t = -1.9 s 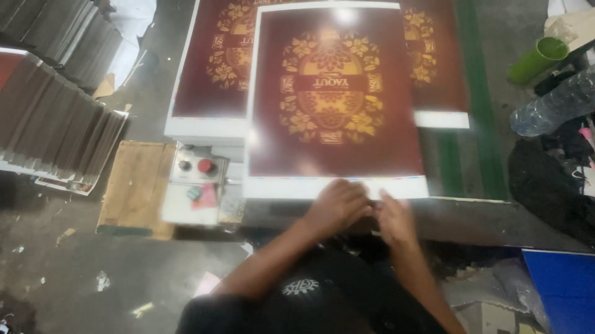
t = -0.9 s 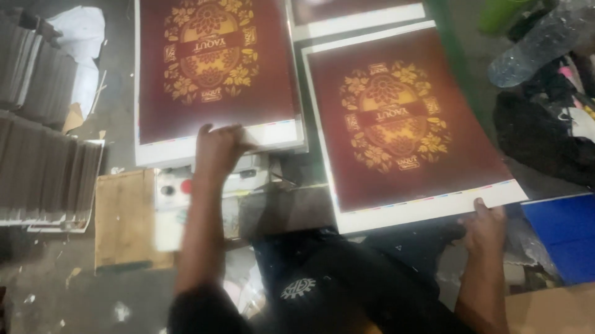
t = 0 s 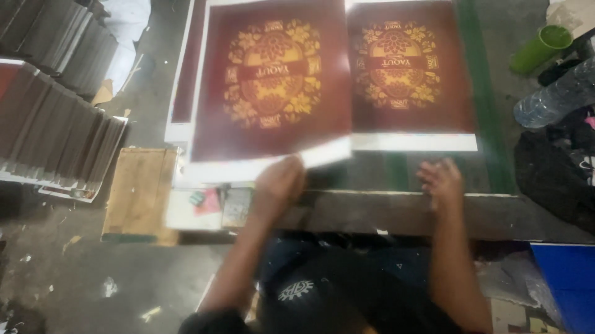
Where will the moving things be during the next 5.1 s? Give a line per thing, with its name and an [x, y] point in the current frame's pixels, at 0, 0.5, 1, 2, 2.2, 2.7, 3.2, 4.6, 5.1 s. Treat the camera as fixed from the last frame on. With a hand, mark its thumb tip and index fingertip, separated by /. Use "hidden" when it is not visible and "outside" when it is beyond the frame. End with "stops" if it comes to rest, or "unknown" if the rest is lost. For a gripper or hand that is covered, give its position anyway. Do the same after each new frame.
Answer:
maroon and gold printed sheet: [271, 72] [322, 96] [393, 106] [387, 82] [385, 53] [385, 53] [385, 53] hidden hidden
maroon and gold printed sheet: [186, 79] [186, 79] [186, 79] [259, 65] [264, 75] [316, 87] [402, 112] [391, 44] [391, 44]
maroon and gold printed sheet: hidden hidden hidden [175, 79] [175, 79] [175, 79] [175, 79] [288, 86] [352, 97]
left hand: [298, 170]/[299, 164] [358, 190]/[357, 183] [276, 147]/[269, 116] [288, 147]/[288, 139] [310, 165]/[309, 158] [354, 182]/[352, 173] [282, 142]/[278, 110] [359, 189]/[349, 188] [312, 144]/[308, 140]
right hand: [434, 165]/[440, 158] [397, 182]/[391, 184] [472, 210]/[473, 199] [449, 157]/[448, 155] [431, 165]/[431, 159] [403, 184]/[398, 179] [489, 216]/[488, 207] [391, 192]/[389, 180] [447, 191]/[443, 187]

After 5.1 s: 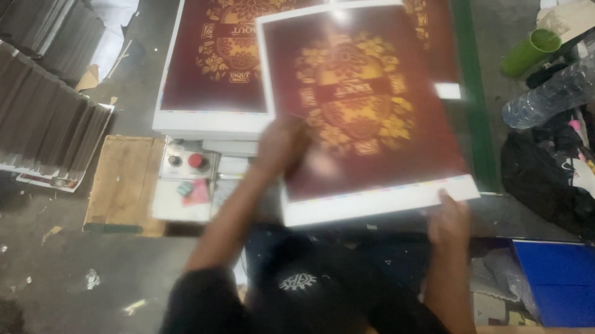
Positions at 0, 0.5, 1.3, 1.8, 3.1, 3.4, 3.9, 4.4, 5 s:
maroon and gold printed sheet: [354, 93] [415, 129] [396, 74] [393, 40] hidden hidden hidden hidden hidden
maroon and gold printed sheet: [234, 33] [251, 30] [254, 51] [285, 87] [413, 96] [443, 55] [443, 55] [443, 55] hidden
maroon and gold printed sheet: hidden hidden [167, 68] [167, 68] [262, 49] [276, 58] [329, 89] [404, 113] [416, 117]
left hand: [311, 139]/[307, 135] [276, 126]/[270, 110] [293, 155]/[294, 148] [360, 196]/[358, 186] [287, 137]/[288, 133] [309, 157]/[309, 150] [377, 199]/[372, 193] [281, 140]/[276, 106] [257, 110]/[259, 109]
right hand: [442, 191]/[439, 186] [490, 227]/[495, 216] [458, 172]/[453, 170] [391, 183]/[383, 181] [458, 196]/[458, 194] [454, 182]/[454, 178] [395, 197]/[386, 186] [480, 217]/[482, 206] [475, 225]/[476, 218]

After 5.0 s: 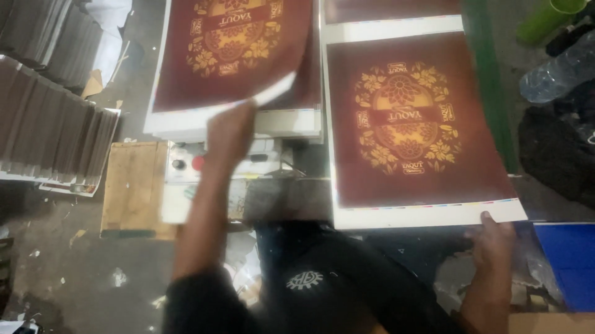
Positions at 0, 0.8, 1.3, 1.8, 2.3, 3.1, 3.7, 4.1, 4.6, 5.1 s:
maroon and gold printed sheet: [407, 118] [384, 11] [384, 11] [384, 11] hidden hidden hidden hidden hidden hidden
maroon and gold printed sheet: [235, 26] [266, 70] [320, 94] [397, 111] [408, 126] [390, 54] [390, 54] [390, 54] hidden hidden
maroon and gold printed sheet: hidden [208, 35] [208, 35] [208, 35] [230, 29] [265, 83] [361, 95] [408, 118] [399, 119] [393, 71]
maroon and gold printed sheet: hidden hidden hidden hidden hidden [173, 64] [173, 64] [232, 28] [239, 41] [239, 59]
left hand: [253, 113]/[255, 111] [326, 171]/[323, 169] [357, 176]/[350, 170] [283, 135]/[276, 105] [260, 102]/[260, 104] [351, 187]/[344, 185] [290, 122]/[287, 116] [274, 125]/[268, 105] [263, 116]/[263, 119] [284, 144]/[282, 140]
right hand: [485, 213]/[485, 205] [449, 176]/[446, 168] [410, 183]/[402, 183] [479, 203]/[481, 196] [481, 215]/[482, 211] [408, 181]/[405, 172] [455, 191]/[454, 179] [494, 215]/[497, 203] [476, 208]/[476, 202] [463, 153]/[459, 152]

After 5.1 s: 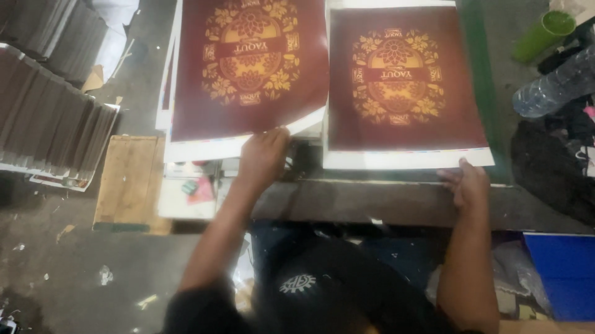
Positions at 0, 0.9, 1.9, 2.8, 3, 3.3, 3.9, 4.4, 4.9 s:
maroon and gold printed sheet: [397, 76] [427, 18] hidden hidden hidden hidden hidden hidden hidden
maroon and gold printed sheet: [251, 52] [345, 90] [400, 108] [364, 24] [364, 24] [364, 24] [364, 24] hidden hidden
maroon and gold printed sheet: hidden [229, 30] [245, 28] [294, 66] [309, 77] [339, 96] [358, 103] [363, 98] [421, 66]
maroon and gold printed sheet: hidden hidden hidden [192, 60] [192, 60] [192, 60] [192, 60] [192, 60] [253, 30]
left hand: [288, 141]/[286, 137] [323, 145]/[315, 146] [257, 120]/[260, 117] [355, 187]/[353, 177] [325, 166]/[324, 159] [233, 44]/[226, 53] [245, 27]/[227, 15] [247, 21]/[243, 28] [292, 145]/[281, 105]
right hand: [463, 159]/[458, 158] [431, 190]/[428, 191] [470, 200]/[473, 193] [371, 168]/[362, 167] [389, 170]/[381, 176] [432, 187]/[430, 182] [445, 200]/[444, 193] [454, 207]/[453, 200] [475, 157]/[474, 155]

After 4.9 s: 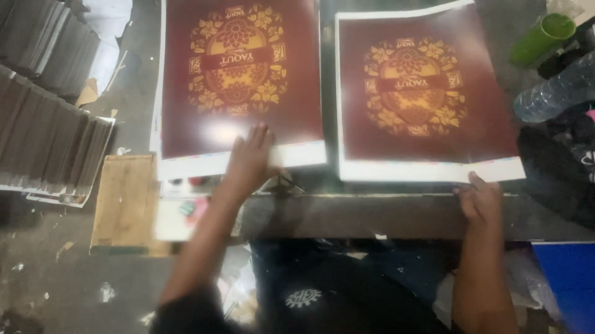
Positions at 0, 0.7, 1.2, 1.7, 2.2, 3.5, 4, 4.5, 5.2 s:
maroon and gold printed sheet: [414, 85] [390, 6] outside hidden hidden hidden hidden hidden hidden
maroon and gold printed sheet: [236, 61] [247, 48] [288, 58] [394, 90] [397, 83] outside hidden hidden hidden
maroon and gold printed sheet: hidden hidden [182, 61] [182, 61] [244, 49] [399, 107] [408, 104] [399, 52] [401, 18]
left hand: [284, 172]/[270, 131] [269, 160]/[273, 151] [333, 173]/[337, 154] [279, 163]/[259, 133] [268, 153]/[256, 141] [297, 149]/[283, 122] [274, 141]/[267, 127] [274, 144]/[266, 131] [251, 115]/[251, 111]
right hand: [473, 172]/[471, 171] [435, 66]/[431, 67] [353, 161]/[347, 161] [452, 187]/[452, 184] [446, 155]/[443, 155] [467, 207]/[470, 196] [467, 191]/[469, 185] [448, 131]/[444, 129] [422, 189]/[417, 178]

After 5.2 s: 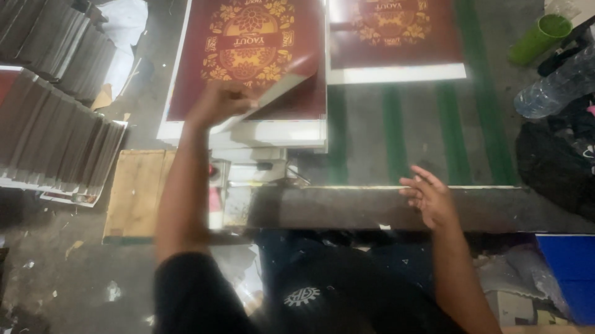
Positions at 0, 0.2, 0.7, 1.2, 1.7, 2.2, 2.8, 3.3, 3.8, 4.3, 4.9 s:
maroon and gold printed sheet: [249, 44] [232, 46] [353, 62] [405, 85] [397, 42] [383, 12] outside hidden hidden hidden hidden
maroon and gold printed sheet: hidden [271, 59] [271, 59] [247, 48] [246, 40] [245, 25] outside [403, 47] [395, 40] outside outside
maroon and gold printed sheet: hidden hidden hidden hidden hidden hidden [187, 44] [187, 44] [249, 34] [251, 21] [359, 77]
left hand: [252, 104]/[252, 101] [234, 75]/[237, 77] [315, 155]/[316, 140] [269, 162]/[267, 130] [268, 150]/[265, 137] [263, 146]/[265, 135] [317, 129]/[312, 115] [306, 139]/[287, 109] [290, 133]/[280, 126] [284, 112]/[286, 103] [306, 135]/[311, 129]
right hand: [417, 179]/[413, 169] [391, 174]/[387, 163] [407, 164]/[409, 160] [463, 168]/[462, 163] [442, 120]/[443, 114] [434, 72]/[436, 71] [354, 134]/[347, 125] [462, 163]/[466, 159] [445, 126]/[446, 123] [418, 106]/[416, 101] [448, 171]/[447, 162]

